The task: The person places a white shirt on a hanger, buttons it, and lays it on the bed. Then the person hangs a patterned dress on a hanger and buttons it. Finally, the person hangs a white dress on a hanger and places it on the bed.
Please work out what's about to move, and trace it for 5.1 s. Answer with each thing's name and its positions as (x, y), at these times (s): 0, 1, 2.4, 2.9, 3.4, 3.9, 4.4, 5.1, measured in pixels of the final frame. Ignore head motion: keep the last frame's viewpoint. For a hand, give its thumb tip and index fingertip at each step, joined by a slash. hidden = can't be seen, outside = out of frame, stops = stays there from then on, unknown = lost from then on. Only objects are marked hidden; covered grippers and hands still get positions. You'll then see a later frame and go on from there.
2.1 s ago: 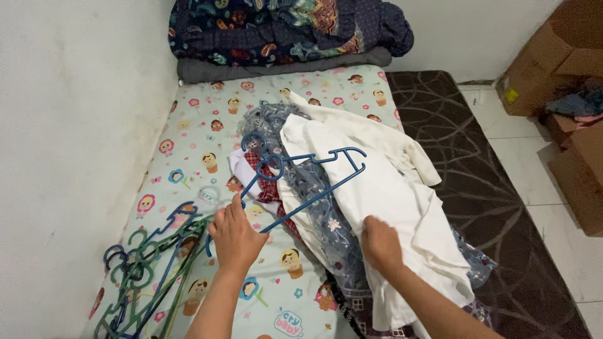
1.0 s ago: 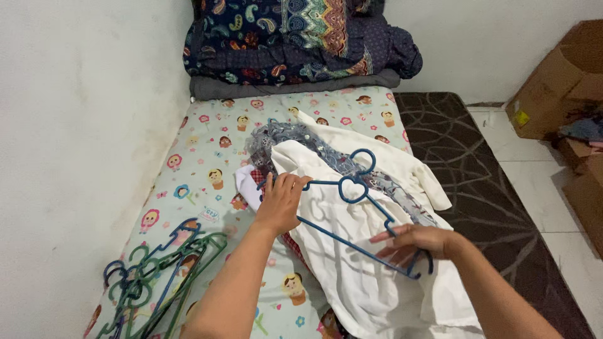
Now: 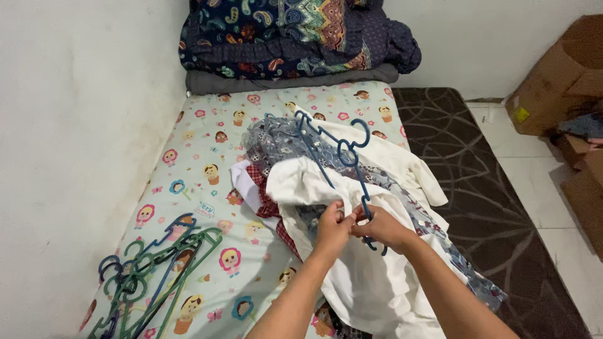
blue plastic hanger with heart: (340, 170) (383, 165) outside outside (586, 35) outside outside outside
white button-up shirt: (353, 245) (384, 275) outside outside outside outside outside outside
left hand: (352, 216)/(346, 204) (326, 226)/(326, 209) (509, 161)/(498, 131) (378, 214)/(360, 203) (460, 211)/(411, 195) (501, 174)/(443, 191) (294, 132)/(292, 135) (401, 122)/(374, 127)
right hand: (351, 230)/(352, 220) (401, 245)/(404, 235) outside outside outside outside outside outside

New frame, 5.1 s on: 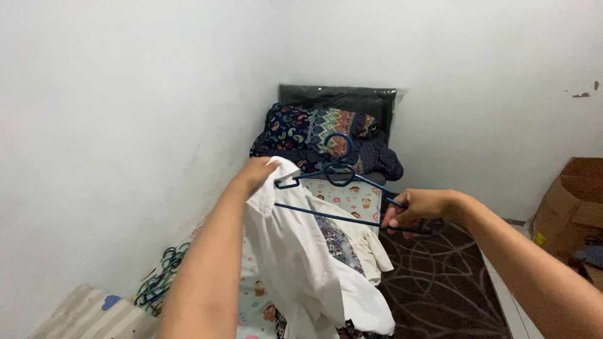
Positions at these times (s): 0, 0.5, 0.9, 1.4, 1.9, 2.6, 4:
blue plastic hanger with heart: (336, 195) (328, 189) (314, 173) (323, 173) (301, 179) (300, 188) (314, 161)
white button-up shirt: (301, 264) (305, 266) (307, 263) (312, 257) (315, 253) (315, 247) (312, 227)
left hand: (278, 164)/(280, 167) (304, 168)/(303, 175) (295, 160)/(294, 160) (301, 159)/(297, 156) (280, 165)/(275, 163) (279, 166)/(274, 166) (288, 149)/(279, 148)
right hand: (392, 227)/(387, 227) (372, 199)/(374, 217) (380, 151)/(355, 174) (349, 192)/(342, 193) (371, 183)/(375, 186) (383, 169)/(384, 169) (372, 163)/(383, 160)

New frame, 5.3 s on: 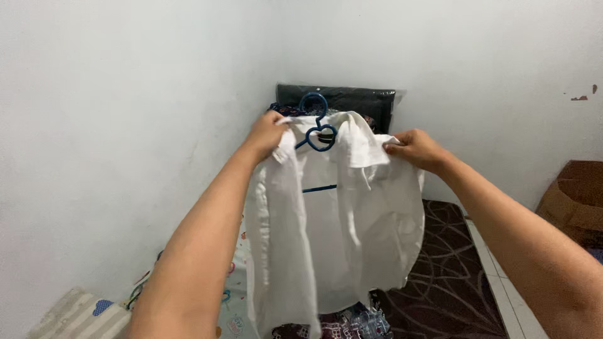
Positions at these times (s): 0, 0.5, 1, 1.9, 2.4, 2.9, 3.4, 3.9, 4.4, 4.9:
blue plastic hanger with heart: (323, 163) (316, 158) (306, 140) (313, 138) (325, 110) (285, 115) (251, 131) (204, 156) (97, 250) outside
white button-up shirt: (330, 221) (328, 231) (321, 219) (326, 215) (332, 197) (302, 200) (260, 219) (226, 237) outside outside
left hand: (286, 125)/(286, 126) (270, 158)/(269, 156) (260, 141)/(261, 133) (267, 136)/(265, 122) (278, 122)/(274, 86) (244, 106)/(229, 115) (207, 114)/(193, 121) (135, 151)/(116, 161) outside outside
right hand: (386, 147)/(384, 147) (391, 138)/(383, 148) (381, 141)/(392, 132) (373, 133)/(376, 133) (386, 101)/(384, 102) (362, 116)/(362, 110) (347, 277)/(352, 278) (332, 161)/(327, 141) (269, 179)/(261, 179) (225, 276)/(233, 280)

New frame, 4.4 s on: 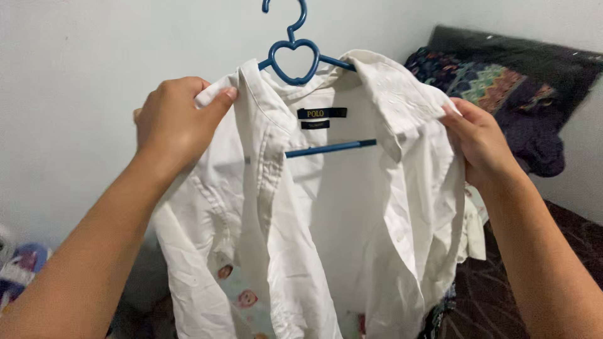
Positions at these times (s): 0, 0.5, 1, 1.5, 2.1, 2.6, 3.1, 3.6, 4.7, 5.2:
blue plastic hanger with heart: (299, 104) (260, 195) (257, 200) (256, 205) (256, 212) stops
white button-up shirt: (316, 212) (287, 274) (276, 260) (278, 275) (284, 284) (283, 281) (289, 295) (278, 281) stops
left hand: (235, 92)/(215, 116) (228, 196)/(218, 189) (234, 202)/(227, 201) (245, 226)/(237, 219) outside outside (284, 323)/(282, 321) (267, 248)/(260, 243) (268, 244)/(268, 243) (268, 245)/(270, 244)
right hand: (442, 109)/(430, 106) (331, 189)/(334, 196) (315, 204)/(317, 204) (305, 220)/(308, 209) (329, 315)/(338, 307) outside/(301, 338) outside (284, 247)/(287, 247) (271, 240)/(271, 240) (274, 242)/(273, 241)

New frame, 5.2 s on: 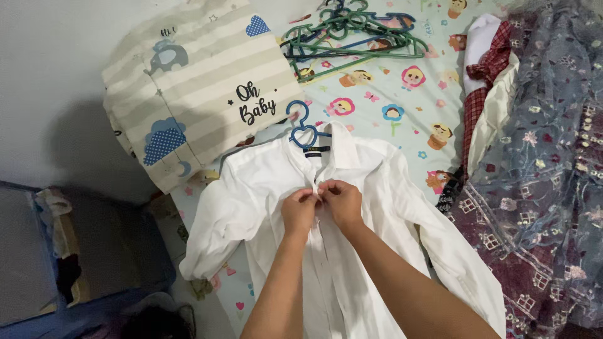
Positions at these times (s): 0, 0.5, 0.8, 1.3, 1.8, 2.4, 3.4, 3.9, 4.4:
left hand: (314, 196)/(316, 192) (313, 190)/(315, 186) (316, 189)/(314, 191) (318, 188)/(319, 192) (313, 224)/(311, 223) (313, 222)/(315, 230) (312, 227)/(316, 224) (317, 224)/(315, 221) (318, 226)/(318, 224)
right hand: (324, 192)/(322, 189) (318, 186)/(317, 190) (322, 187)/(326, 187) (320, 190)/(321, 187) (324, 226)/(325, 224) (320, 225)/(324, 227) (322, 224)/(319, 227) (323, 220)/(323, 225) (325, 222)/(327, 224)

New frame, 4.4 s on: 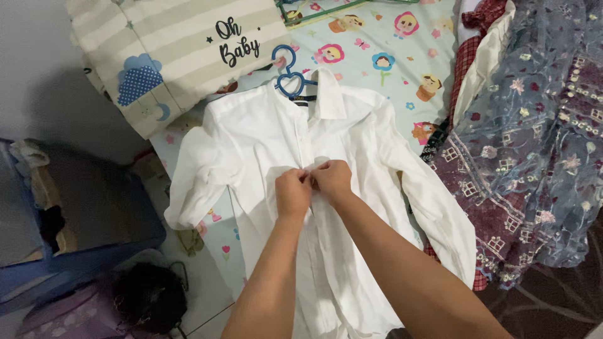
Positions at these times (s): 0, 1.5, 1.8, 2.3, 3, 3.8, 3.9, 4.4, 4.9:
left hand: (307, 176)/(307, 175) (303, 172)/(303, 173) (309, 181)/(304, 177) (311, 209)/(306, 214) (309, 210)/(315, 210) (311, 205)/(315, 211) (311, 205)/(316, 208) (322, 255)/(316, 252) (317, 250)/(320, 249)
right hand: (314, 173)/(316, 175) (310, 175)/(314, 175) (319, 178)/(319, 175) (316, 211)/(317, 209) (319, 207)/(317, 208) (318, 209)/(322, 207) (321, 207)/(322, 203) (329, 251)/(331, 249) (325, 249)/(326, 248)

